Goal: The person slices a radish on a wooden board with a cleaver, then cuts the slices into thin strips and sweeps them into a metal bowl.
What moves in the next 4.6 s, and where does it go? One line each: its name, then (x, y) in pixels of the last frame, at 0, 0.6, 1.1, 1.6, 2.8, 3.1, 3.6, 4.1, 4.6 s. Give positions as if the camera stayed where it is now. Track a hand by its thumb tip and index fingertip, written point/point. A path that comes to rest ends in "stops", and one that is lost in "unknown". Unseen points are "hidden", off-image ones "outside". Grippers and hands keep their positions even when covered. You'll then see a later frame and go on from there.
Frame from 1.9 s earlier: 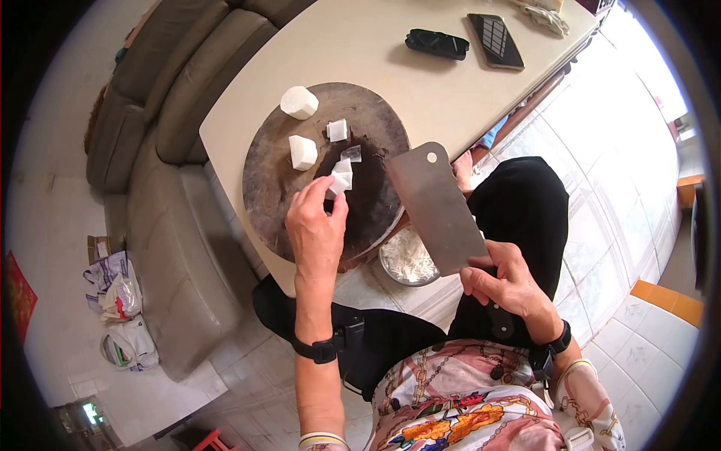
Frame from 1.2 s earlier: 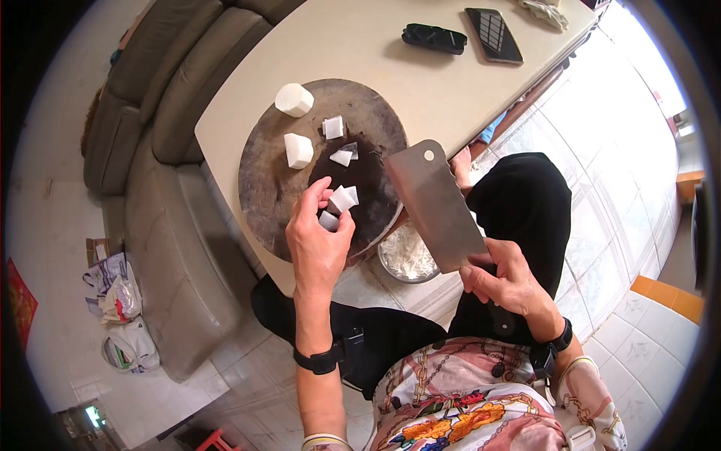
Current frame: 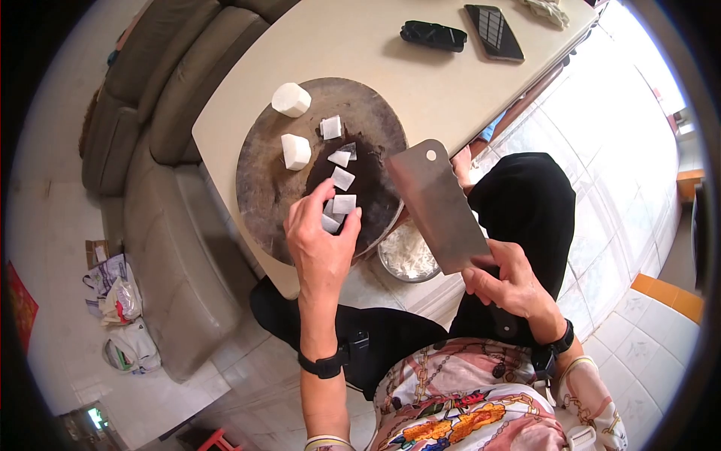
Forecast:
square white radish slice: (342, 178) (343, 170) (340, 165) stops
square white radish slice: (345, 204) (346, 195) (348, 191) (345, 190) (347, 189) (346, 188) (349, 186) (348, 184) (344, 188)
left hand: (349, 210)/(330, 181) (347, 206)/(341, 175) (351, 204)/(337, 170) (349, 198)/(333, 165) (353, 200)/(338, 174) (350, 202)/(338, 174) (344, 200)/(348, 167) (355, 194)/(339, 165) (350, 198)/(336, 170)
right hand: (466, 274)/(460, 264) (467, 273)/(461, 264) (467, 273)/(462, 264) (468, 271)/(464, 266) (467, 268)/(469, 268) (468, 267)/(475, 271) (468, 265)/(473, 270) (467, 263)/(468, 264) (468, 263)/(466, 262)

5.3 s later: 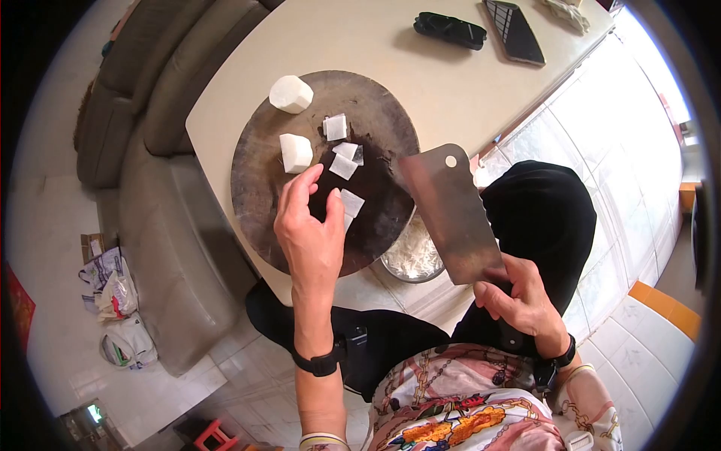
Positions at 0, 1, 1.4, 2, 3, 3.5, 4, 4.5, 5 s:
steel cleaver: (455, 221) (460, 224) (461, 224) (460, 223) (458, 218) (458, 216) (403, 190) (359, 201) (350, 191)
square white radish slice: (344, 167) (358, 179) (358, 180) (360, 182) (360, 184) (360, 184) (360, 184) hidden hidden
left hand: (339, 194)/(321, 167) (347, 179)/(343, 163) (345, 182)/(345, 175) (365, 186)/(353, 171) (352, 171)/(353, 162) (322, 159)/(326, 141) (358, 199)/(360, 188) (357, 209)/(361, 192) (357, 209)/(360, 193)
right hand: (479, 286)/(477, 281) (485, 286)/(482, 284) (486, 284)/(485, 285) (485, 282)/(485, 285) (482, 277)/(478, 273) (480, 275)/(477, 277) (474, 258)/(473, 243) (440, 253)/(431, 238) (425, 248)/(423, 238)

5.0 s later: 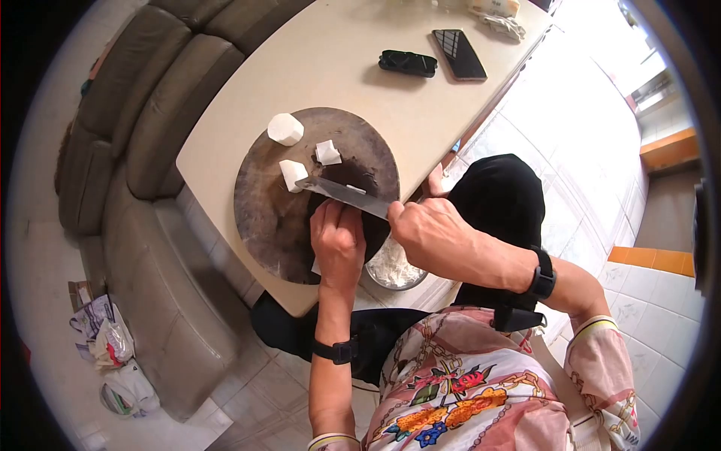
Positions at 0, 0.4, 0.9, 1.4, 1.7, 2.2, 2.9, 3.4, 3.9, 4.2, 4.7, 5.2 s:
steel cleaver: (350, 198) (350, 205) (360, 210) (357, 211) (347, 207) (359, 212) (348, 212) (356, 214) (355, 215) (343, 207) (349, 212) (357, 212)
left hand: (354, 216)/(355, 202) (353, 217)/(355, 203) (353, 218)/(353, 203) (354, 216)/(354, 205) (354, 217)/(353, 206) (355, 221)/(354, 209) stops
right hand: (414, 233)/(411, 225) (414, 237)/(412, 231) (426, 244)/(422, 236) (421, 243)/(418, 235) (410, 238)/(406, 232) (422, 244)/(419, 237) (411, 245)/(409, 239) (419, 248)/(418, 242) (417, 248)/(413, 241) (405, 239)/(401, 233) (409, 243)/(409, 239) (418, 241)/(416, 236)

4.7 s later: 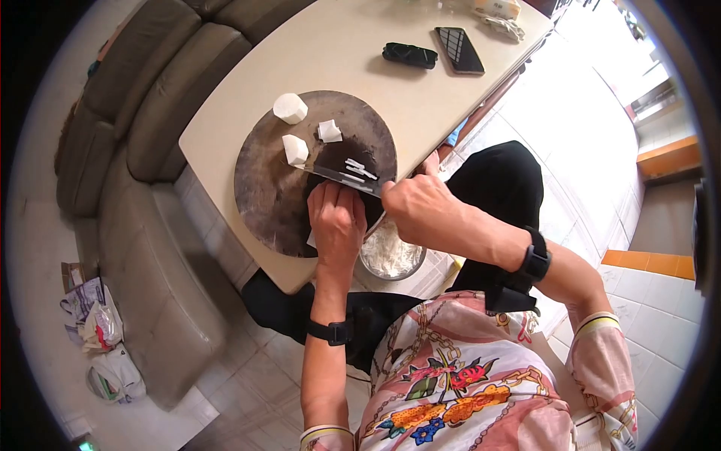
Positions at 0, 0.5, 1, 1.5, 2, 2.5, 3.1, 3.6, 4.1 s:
steel cleaver: (348, 182) (356, 183) (353, 174) (335, 167) (347, 173) (349, 179) (351, 189) (349, 192) (357, 168)
right hand: (405, 214)/(405, 210) (413, 213)/(412, 209) (408, 208)/(410, 203) (390, 203)/(392, 195) (405, 206)/(408, 202) (397, 209)/(401, 205) (403, 216)/(404, 213) (400, 220)/(398, 213) (399, 198)/(410, 198)

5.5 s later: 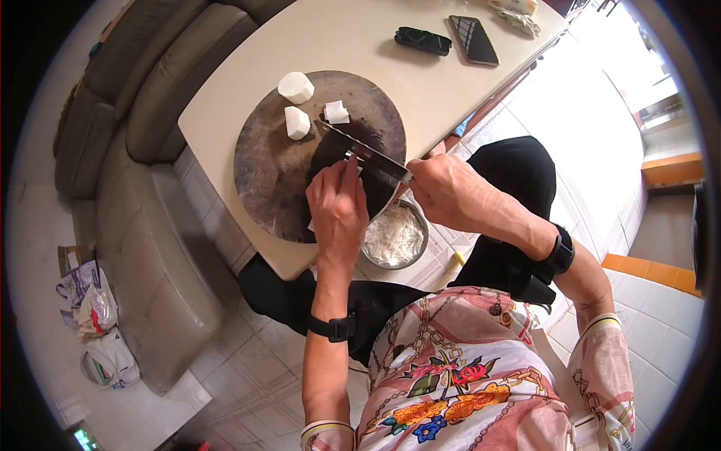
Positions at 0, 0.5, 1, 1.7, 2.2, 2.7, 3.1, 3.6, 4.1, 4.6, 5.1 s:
steel cleaver: (366, 153) (365, 159) (359, 165) (338, 158) (335, 167) (344, 175) (331, 165) (332, 170) (331, 176) (332, 177) (342, 180)
left hand: (356, 182)/(355, 163) (358, 183)/(356, 168) (357, 184)/(355, 170) (356, 185)/(353, 175) (354, 187)/(353, 177) (355, 188)/(352, 180) stops
right hand: (418, 192)/(427, 192) (423, 200)/(431, 201) (408, 200)/(409, 194) (398, 196)/(396, 191) (391, 200)/(391, 195) (399, 209)/(398, 201) (386, 201)/(386, 194) (389, 205)/(389, 197) (388, 210)/(387, 203) (389, 211)/(388, 202) (395, 212)/(396, 205)

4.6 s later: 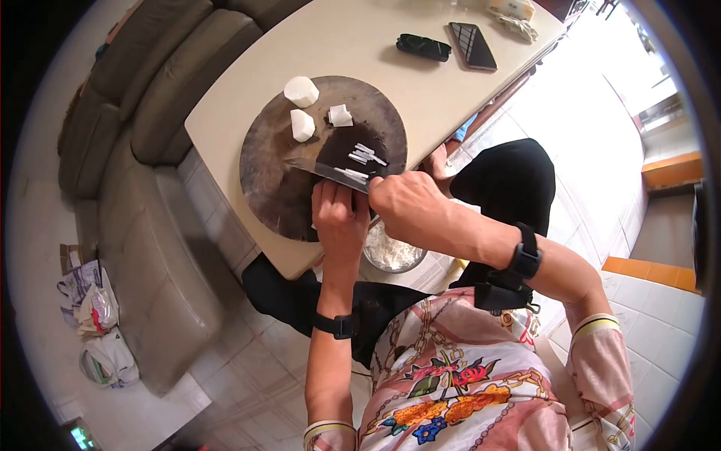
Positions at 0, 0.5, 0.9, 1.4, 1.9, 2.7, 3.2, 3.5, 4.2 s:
steel cleaver: (336, 176) (345, 179) (354, 177) (344, 163) (341, 173) (356, 164) (354, 171) (352, 172) (335, 159)
right hand: (391, 209)/(390, 201) (396, 210)/(397, 203) (405, 209)/(407, 202) (400, 201)/(405, 195) (389, 204)/(391, 197) (406, 200)/(414, 200) (405, 204)/(413, 206) (404, 203)/(412, 205) (387, 194)/(393, 193)

